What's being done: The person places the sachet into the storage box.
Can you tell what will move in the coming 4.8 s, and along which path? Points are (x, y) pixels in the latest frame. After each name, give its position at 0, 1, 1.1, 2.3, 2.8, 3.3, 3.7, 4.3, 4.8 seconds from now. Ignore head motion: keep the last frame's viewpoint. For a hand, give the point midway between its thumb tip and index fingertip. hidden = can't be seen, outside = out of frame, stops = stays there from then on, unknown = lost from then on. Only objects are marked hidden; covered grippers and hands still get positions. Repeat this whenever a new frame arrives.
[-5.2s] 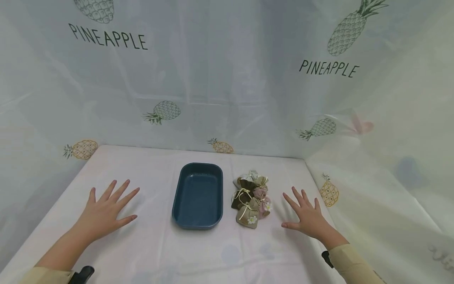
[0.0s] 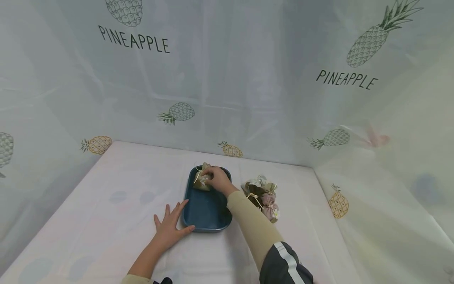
pink sachet: (270, 208) (270, 208) (270, 208) (270, 208) (275, 213) (275, 213) (274, 214) (273, 218) (267, 221)
right hand: (203, 181) (204, 180) (206, 179) (251, 204) (267, 209) (273, 217) (272, 219) (274, 222) (268, 225)

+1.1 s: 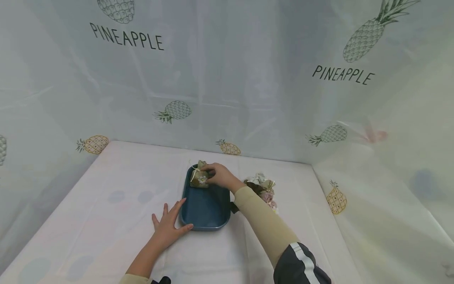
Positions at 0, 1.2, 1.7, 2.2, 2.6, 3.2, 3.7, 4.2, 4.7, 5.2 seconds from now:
pink sachet: (270, 202) (270, 202) (270, 211) (271, 211) (271, 212) (269, 216) (263, 219) (241, 203) (216, 196) (203, 194)
right hand: (203, 178) (249, 202) (264, 207) (271, 215) (270, 216) (272, 220) (266, 223) (244, 206) (218, 197) (206, 194)

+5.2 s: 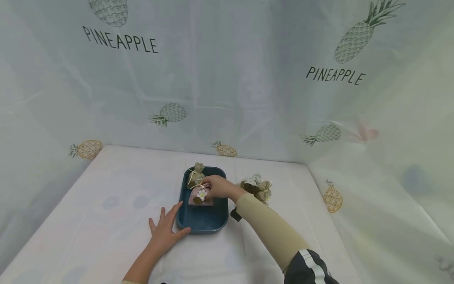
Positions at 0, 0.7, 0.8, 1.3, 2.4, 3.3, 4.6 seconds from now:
dark brown sachet: (251, 189) (251, 189) (251, 189) (251, 189) (250, 203) (248, 207) (227, 200)
right hand: (203, 196) (197, 194) (197, 195) (199, 188) (240, 195) (247, 211) (227, 204)

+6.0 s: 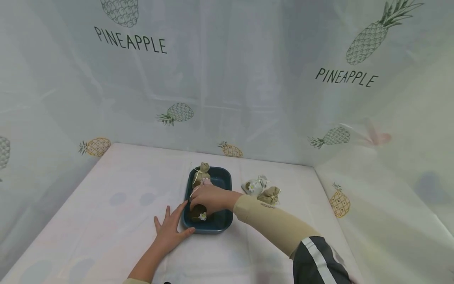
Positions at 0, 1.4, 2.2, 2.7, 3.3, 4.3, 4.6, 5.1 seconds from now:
pale gray-white sachet: (255, 185) (255, 185) (256, 189) (254, 189) (253, 187) (251, 191) (246, 183) (233, 177)
right hand: (198, 216) (229, 210) (256, 196) (256, 190) (256, 187) (253, 191) (249, 185) (237, 179)

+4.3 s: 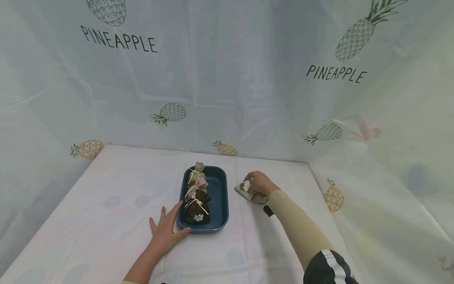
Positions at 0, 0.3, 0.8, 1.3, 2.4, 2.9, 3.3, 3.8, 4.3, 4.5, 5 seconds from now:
pale gray-white sachet: (245, 189) (241, 181) (227, 175) (217, 173) (214, 182) stops
right hand: (248, 189) (244, 183) (232, 178) (220, 175) (215, 180) (215, 181) (216, 184) (231, 188) (251, 193) (257, 193) (268, 199)

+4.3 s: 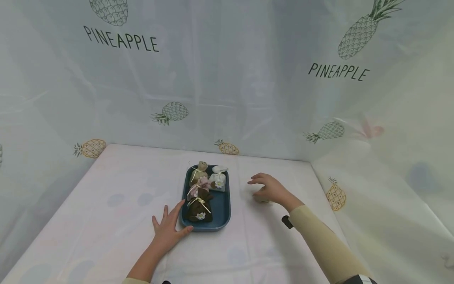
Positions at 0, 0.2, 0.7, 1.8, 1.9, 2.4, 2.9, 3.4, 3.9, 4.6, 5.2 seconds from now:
tan sachet with flower: (261, 197) (261, 197) (264, 195) (263, 193) (265, 194) (261, 204) (249, 211) (228, 205) (218, 206) (214, 212) (213, 215)
right hand: (252, 191) (259, 192) (269, 198) (268, 200) (268, 200) (262, 206) (252, 209) (231, 201) (219, 202) (214, 209) (213, 216)

